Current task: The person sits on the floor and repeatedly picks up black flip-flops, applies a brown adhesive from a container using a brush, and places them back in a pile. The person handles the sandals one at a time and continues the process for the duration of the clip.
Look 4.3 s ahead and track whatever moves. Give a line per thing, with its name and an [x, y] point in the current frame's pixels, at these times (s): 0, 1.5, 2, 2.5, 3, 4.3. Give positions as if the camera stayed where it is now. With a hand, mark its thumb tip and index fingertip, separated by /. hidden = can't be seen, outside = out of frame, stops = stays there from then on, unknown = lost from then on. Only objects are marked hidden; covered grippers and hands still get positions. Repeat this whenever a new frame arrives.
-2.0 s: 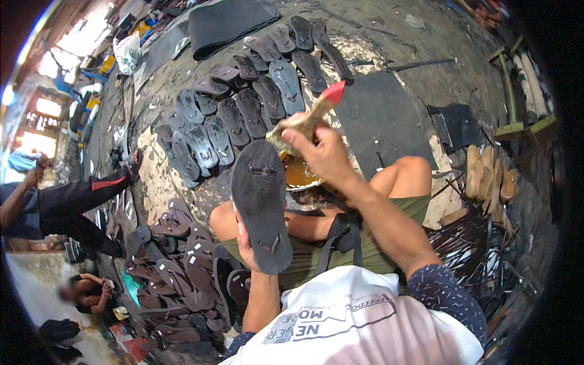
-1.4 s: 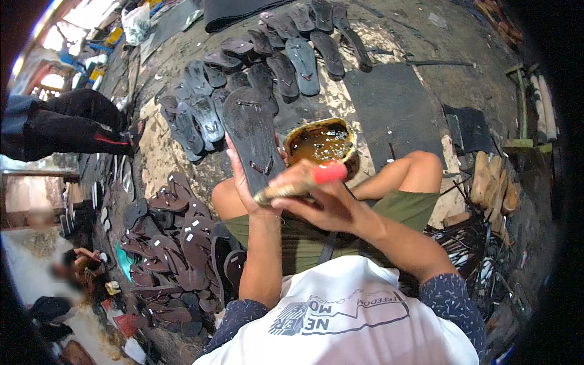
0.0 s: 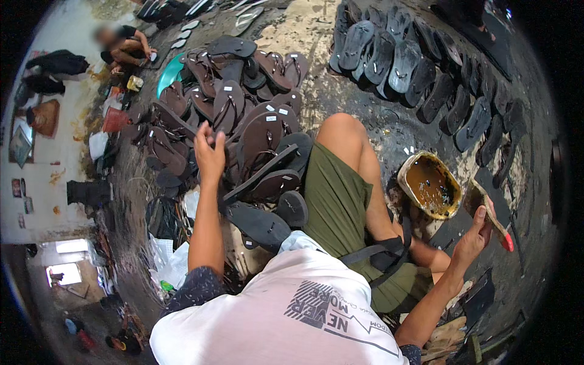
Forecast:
red-tipped glue brush: [487, 212] [453, 207] [507, 195] [420, 229] [422, 221] [439, 183]
dark flip-flop: hidden [426, 178] [423, 183] [439, 150] [428, 140] [443, 86]
left hand: [224, 134]/[209, 124] [392, 155]/[411, 143] [380, 156]/[402, 147] [410, 127]/[432, 122] [411, 116]/[430, 127] [260, 103]/[263, 84]
right hand: [484, 209]/[487, 199] [443, 197]/[449, 185] [492, 182]/[491, 172] [399, 225]/[412, 211] [409, 222]/[416, 213] [436, 189]/[440, 183]

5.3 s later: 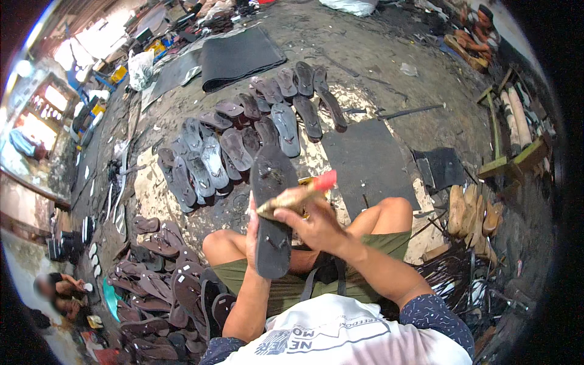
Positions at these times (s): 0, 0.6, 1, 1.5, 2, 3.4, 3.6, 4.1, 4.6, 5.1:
red-tipped glue brush: [296, 195] [280, 148] [289, 234] [303, 229] [385, 178] [372, 150] [377, 141] [270, 216] [285, 144] [281, 246]
dark flip-flop: [273, 210] [265, 220] [235, 182] [267, 189] [254, 135] stops
dark flip-flop: hidden hidden hidden hidden hidden [231, 260] [230, 254] [252, 226] [254, 236] [230, 205]
left hand: [255, 214]/[265, 192] [243, 224]/[240, 199] [216, 189]/[214, 167] [250, 183]/[261, 172] [219, 180]/[224, 176] [244, 284]/[225, 273] [241, 275]/[226, 257] [230, 233]/[240, 212] [229, 245]/[249, 221] [211, 208]/[212, 189]
right hand: [281, 206]/[279, 195] [274, 171]/[272, 156] [264, 258]/[257, 246] [291, 245]/[288, 232] [367, 185]/[371, 176] [362, 158]/[363, 150] [372, 140]/[367, 136] [257, 228]/[252, 216] [264, 174]/[262, 158] [266, 264]/[261, 252]

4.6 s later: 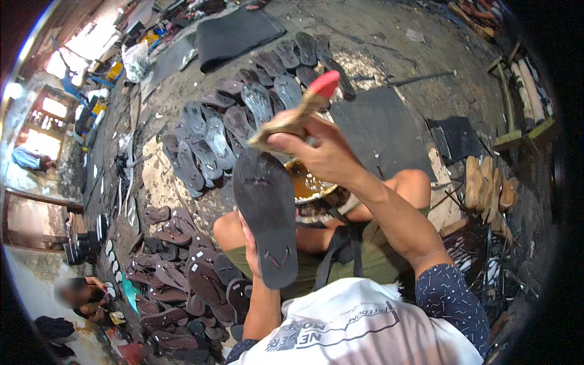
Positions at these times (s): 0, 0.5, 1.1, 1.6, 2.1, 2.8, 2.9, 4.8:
red-tipped glue brush: [294, 115] [295, 228] [353, 190] [437, 151] [379, 125] [350, 151] [351, 149] [333, 133]
dark flip-flop: [266, 217] [239, 184] [281, 158] [293, 91] stops
dark flip-flop: hidden hidden hidden hidden [208, 285] [216, 277] [215, 278] [239, 239]
left hand: [240, 229]/[260, 201] [219, 190]/[218, 169] [259, 152]/[285, 142] [287, 118]/[294, 119] [206, 293]/[195, 295] [222, 287]/[203, 281] [222, 285]/[203, 279] [251, 261]/[237, 245]
right hand: [272, 150]/[269, 132] [280, 248]/[273, 235] [331, 213]/[330, 197] [420, 155]/[423, 145] [373, 130]/[371, 132] [341, 157]/[337, 154] [340, 157]/[337, 153] [334, 153]/[330, 143]

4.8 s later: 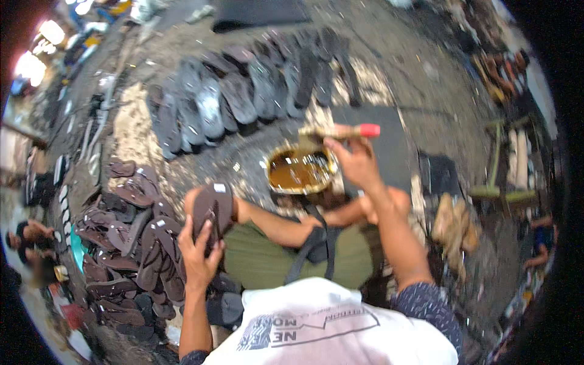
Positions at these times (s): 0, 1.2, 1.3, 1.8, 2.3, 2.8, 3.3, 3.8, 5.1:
red-tipped glue brush: [338, 133] [345, 113] [327, 128] [309, 188] [437, 198] [409, 176] [364, 132] [303, 161] [333, 118]
dark flip-flop: [212, 217] [275, 192] [273, 185] [275, 154] [330, 129] [337, 72] stops
dark flip-flop: hidden hidden hidden hidden hidden hidden [138, 228] [195, 231] [262, 200]
left hand: [219, 243]/[208, 223] [243, 207]/[250, 177] [243, 198]/[250, 166] [255, 160]/[265, 139] [320, 114]/[336, 118] [261, 121]/[269, 144] [139, 235]/[124, 225] [171, 257]/[162, 244] [239, 204]/[255, 181]
right hand: [332, 153]/[331, 142] [327, 134]/[324, 123] [314, 146]/[313, 132] [291, 199]/[294, 182] [421, 196]/[418, 188] [399, 176]/[398, 169] [358, 139]/[356, 135] [305, 167]/[305, 157] [307, 133]/[304, 125]

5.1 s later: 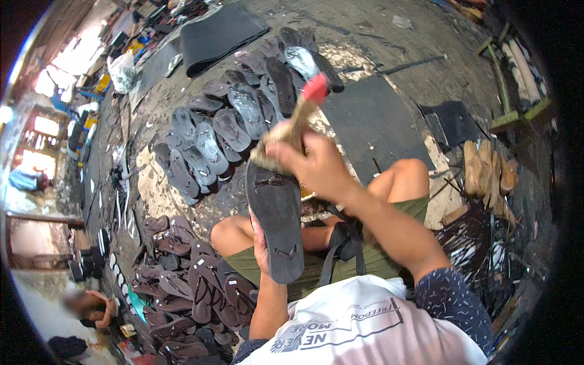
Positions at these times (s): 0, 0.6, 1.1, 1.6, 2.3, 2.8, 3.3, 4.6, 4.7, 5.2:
red-tipped glue brush: [292, 124] [298, 218] [290, 215] [392, 147] [361, 115] [304, 157] [377, 105] [292, 209] [293, 228] [268, 197]
dark flip-flop: [276, 217] [241, 189] [266, 170] [201, 99] stops
dark flip-flop: hidden hidden hidden hidden [204, 282] [234, 262] [217, 236] [244, 195] [240, 190] [254, 172]
left hand: [250, 228]/[259, 203] [221, 194]/[220, 173] [244, 178]/[249, 162] [194, 124]/[203, 116] [214, 301]/[196, 294] [229, 282]/[213, 279] [223, 248]/[211, 231] [223, 205]/[234, 187] [215, 198]/[225, 180] [229, 187]/[239, 168]
right hand: [271, 149]/[270, 142] [280, 239]/[278, 228] [279, 227]/[271, 215] [370, 159]/[377, 143] [348, 118]/[348, 110] [306, 164]/[303, 154] [357, 104]/[355, 103] [275, 233]/[272, 223] [278, 249]/[274, 237] [259, 218]/[252, 210]

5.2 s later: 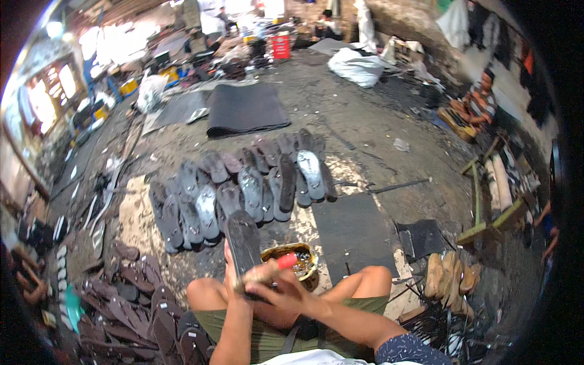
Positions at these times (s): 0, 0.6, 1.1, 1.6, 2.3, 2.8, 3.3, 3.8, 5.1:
red-tipped glue brush: [265, 272] [369, 256] [344, 239] [331, 240] [353, 240] [282, 275] [310, 225] [281, 299] [354, 238]
dark flip-flop: [245, 248] [199, 171] stops
dark flip-flop: hidden hidden [160, 309] [141, 327] [206, 289] [261, 282] [259, 287] [244, 256] [173, 194]
left hand: [225, 253]/[237, 241] [175, 197]/[187, 197] [166, 327]/[150, 320] [134, 323]/[130, 319] [217, 316]/[203, 294] [232, 290]/[248, 275] [222, 293]/[238, 276] [218, 258]/[233, 242] [145, 305]/[143, 299]
right hand: [252, 286]/[248, 278] [351, 258]/[357, 249] [332, 243]/[334, 235] [318, 247]/[317, 243] [346, 250]/[348, 243] [264, 281]/[265, 270] [289, 236]/[288, 229] [262, 314]/[261, 302] [351, 241]/[348, 237]

